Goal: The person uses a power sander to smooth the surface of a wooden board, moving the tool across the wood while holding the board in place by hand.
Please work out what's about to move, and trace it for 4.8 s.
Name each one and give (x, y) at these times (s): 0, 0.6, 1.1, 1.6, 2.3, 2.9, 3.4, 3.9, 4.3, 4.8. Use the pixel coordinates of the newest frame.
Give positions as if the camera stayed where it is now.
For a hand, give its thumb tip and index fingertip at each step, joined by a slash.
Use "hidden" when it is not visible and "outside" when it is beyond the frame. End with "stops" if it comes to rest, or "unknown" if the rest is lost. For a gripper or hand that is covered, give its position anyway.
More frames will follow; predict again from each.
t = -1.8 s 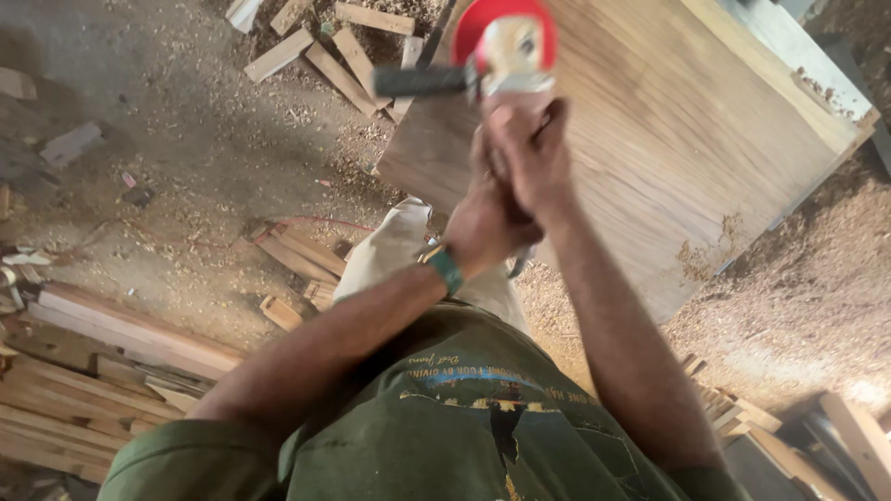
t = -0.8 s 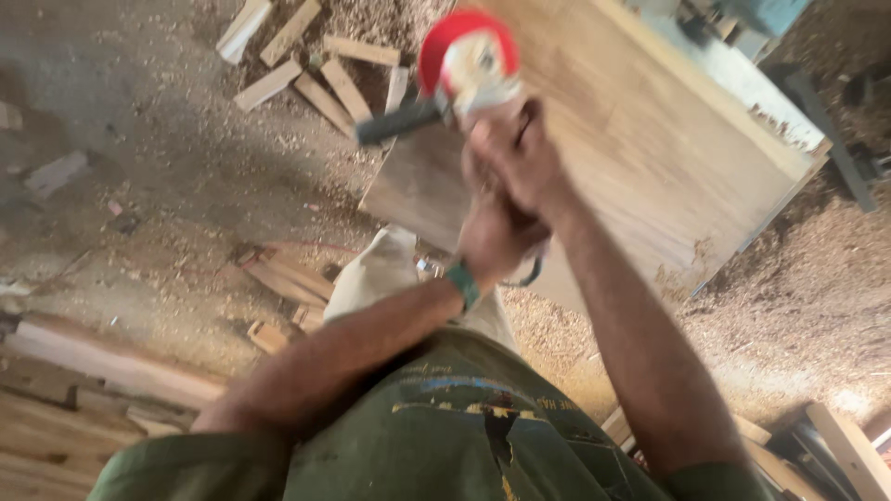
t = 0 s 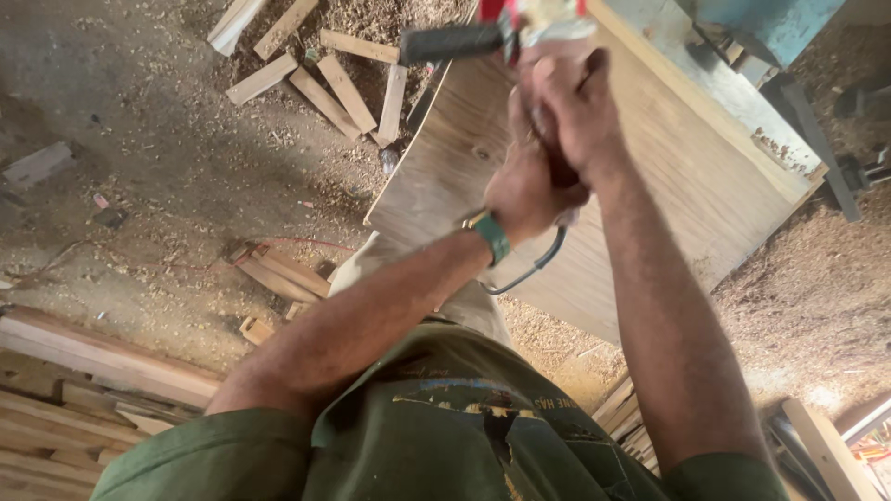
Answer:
angle grinder sander with red disc: (554, 39) (501, 92) (589, 80) (654, 173) (554, 151) (507, 125) (635, 222) (581, 153) (586, 104) (684, 157)
left hand: (585, 184)/(509, 90) (545, 228)/(474, 141) (570, 227)/(540, 123) (590, 286)/(593, 204) (557, 277)/(508, 183) (541, 261)/(526, 210) (581, 320)/(605, 240) (528, 218)/(566, 210) (565, 192)/(573, 160) (620, 275)/(619, 163)
right hand: (545, 68)/(571, 50) (496, 125)/(523, 106) (570, 106)/(586, 102) (636, 187)/(647, 180) (540, 175)/(565, 161) (501, 156)/(529, 139) (616, 234)/(636, 231) (562, 179)/(570, 154) (559, 125)/(581, 119) (664, 174)/(671, 169)

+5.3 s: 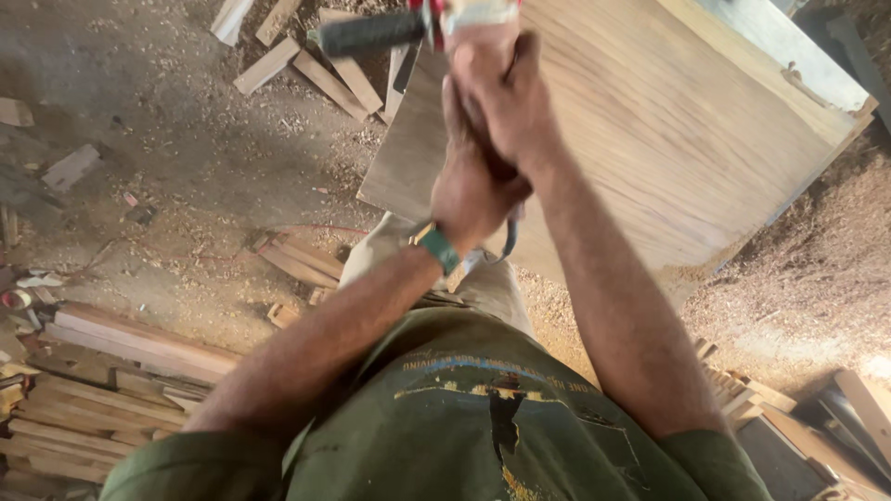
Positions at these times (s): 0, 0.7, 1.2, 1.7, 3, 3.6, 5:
angle grinder sander with red disc: (480, 21) (520, 12) (734, 130) (628, 114) (735, 149) (737, 149) (704, 118)
left hand: (529, 174)/(443, 85) (555, 159)/(478, 56) (674, 252)/(666, 141) (580, 241)/(562, 128) (696, 265)/(707, 158) (690, 259)/(713, 165) (712, 211)/(699, 181)
right hand: (472, 59)/(507, 49) (509, 29)/(542, 19) (710, 139)/(721, 139) (608, 130)/(616, 129) (728, 158)/(722, 142) (721, 161)/(714, 160) (680, 131)/(690, 106)

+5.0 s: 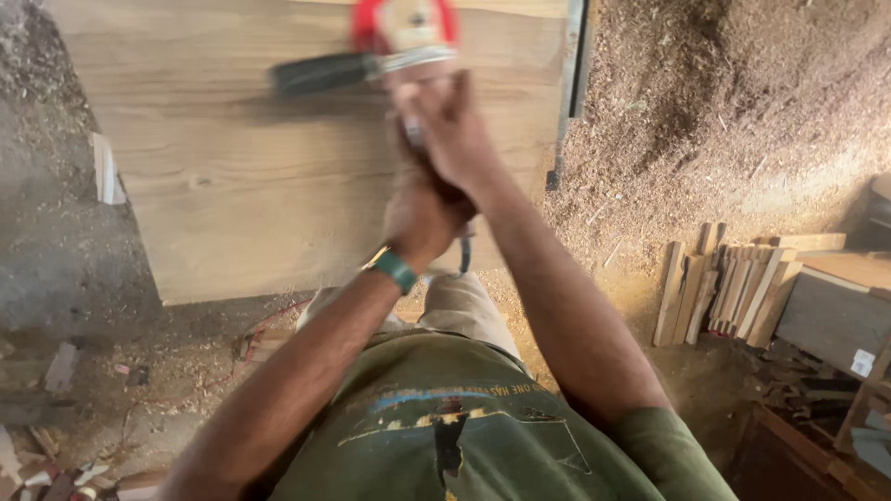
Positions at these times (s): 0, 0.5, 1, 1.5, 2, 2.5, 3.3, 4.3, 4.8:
angle grinder sander with red disc: (418, 63) (516, 42) (292, 118) (437, 90) (298, 157) (477, 99) (534, 69) (485, 115) (512, 171)
left hand: (446, 151)/(470, 114) (530, 181)/(473, 89) (311, 210)/(356, 192) (447, 191)/(446, 146) (338, 233)/(333, 194) (492, 214)/(483, 153) (513, 196)/(500, 164) (501, 220)/(511, 161) (505, 268)/(492, 183)
right hand: (410, 87)/(428, 49) (505, 71)/(530, 45) (298, 155)/(308, 131) (441, 103)/(450, 51) (299, 186)/(317, 162) (491, 115)/(468, 84) (515, 90)/(534, 92) (472, 140)/(492, 125) (497, 187)/(517, 180)

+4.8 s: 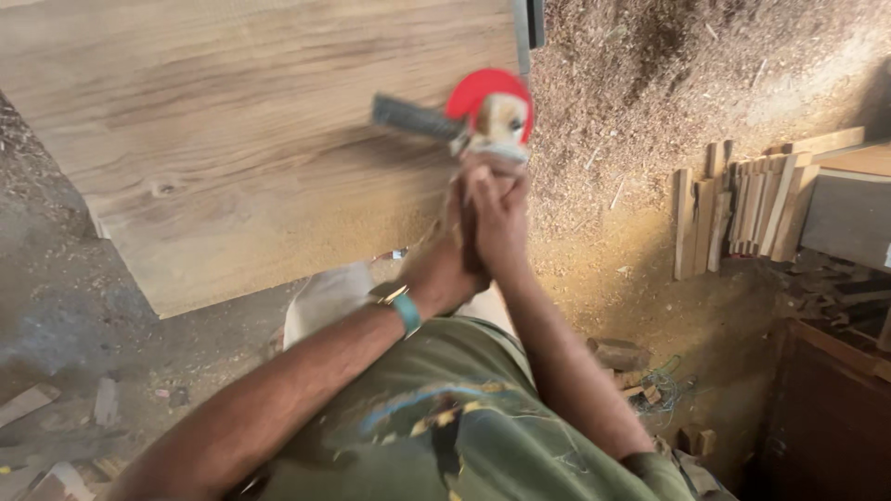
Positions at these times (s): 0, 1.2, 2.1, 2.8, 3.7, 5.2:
angle grinder sander with red disc: (493, 153) (241, 210) (337, 109) (541, 97) (707, 80) (652, 156)
wide wooden board: (278, 125) (278, 125) (278, 125) (278, 125) (278, 125) outside
left hand: (494, 259)/(468, 171) (379, 281)/(366, 244) (334, 180)/(376, 147) (526, 255)/(508, 168) (434, 200)/(427, 155) outside
right hand: (479, 172)/(504, 160) (257, 243)/(286, 218) (331, 146)/(347, 108) (513, 140)/(516, 110) (547, 94)/(537, 78) (640, 162)/(645, 146)

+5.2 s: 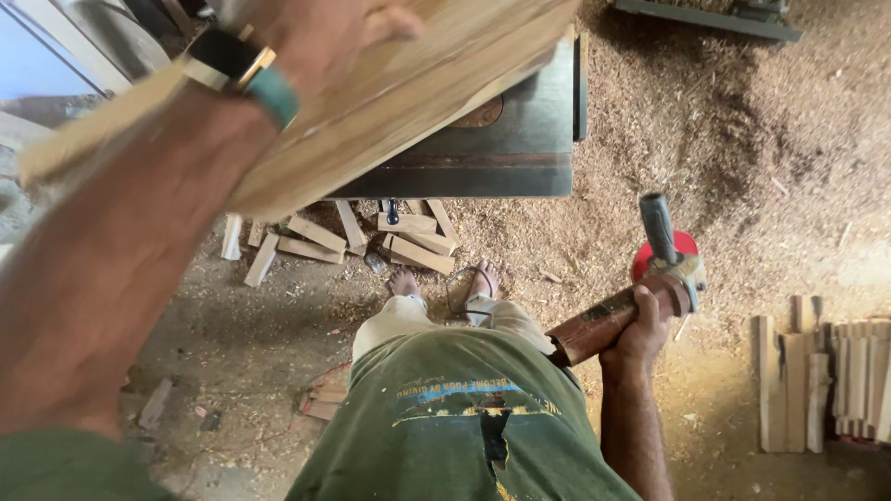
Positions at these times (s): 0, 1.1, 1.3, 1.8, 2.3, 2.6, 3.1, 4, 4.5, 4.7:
angle grinder sander with red disc: (654, 289) (669, 291) (687, 316) (673, 347) (653, 323) (596, 304) (499, 243) (402, 252) (424, 267) (391, 251)
wide wooden board: (355, 90) (288, 277) (355, 241) (379, 207) (513, 209) stops
left hand: (391, 37)/(335, 10) (190, 305)/(226, 301) (257, 277)/(278, 280) (375, 279)/(392, 289) (423, 255)/(384, 209) (404, 265)/(362, 231) (464, 355)/(453, 340) (447, 350)/(445, 311) (459, 351)/(409, 294) (446, 331)/(399, 277)
right hand: (642, 292)/(650, 282) (648, 299)/(663, 282) (668, 321)/(677, 300) (645, 350)/(664, 327) (629, 337)/(638, 314) (583, 318)/(585, 297) (479, 268)/(513, 243) (396, 280)/(429, 260) (415, 286)/(441, 267) (394, 277)/(423, 257)

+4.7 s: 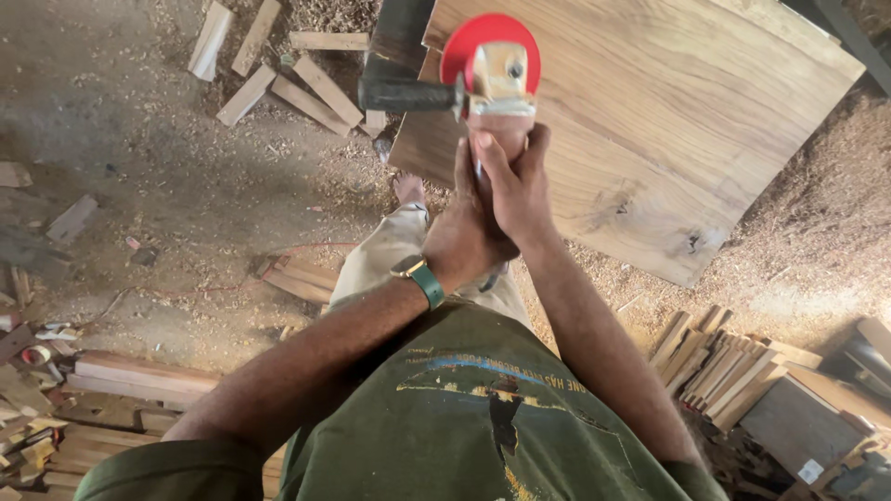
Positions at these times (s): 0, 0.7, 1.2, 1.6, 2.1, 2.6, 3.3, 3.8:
angle grinder sander with red disc: (500, 109) (504, 85) (502, 39) outside (489, 24) (463, 97) (537, 141) (470, 80)
left hand: (523, 231)/(515, 151) (525, 211)/(482, 126) (540, 182)/(459, 87) (549, 130)/(468, 31) (528, 171)/(441, 85) (525, 217)/(434, 142) (543, 258)/(498, 164) (528, 206)/(448, 124)
right hand: (491, 144)/(518, 131) (487, 112)/(519, 95) (489, 73)/(518, 62) (499, 6)/outside (478, 54)/(511, 41) (454, 127)/(488, 104) (524, 164)/(549, 147) (460, 113)/(494, 92)

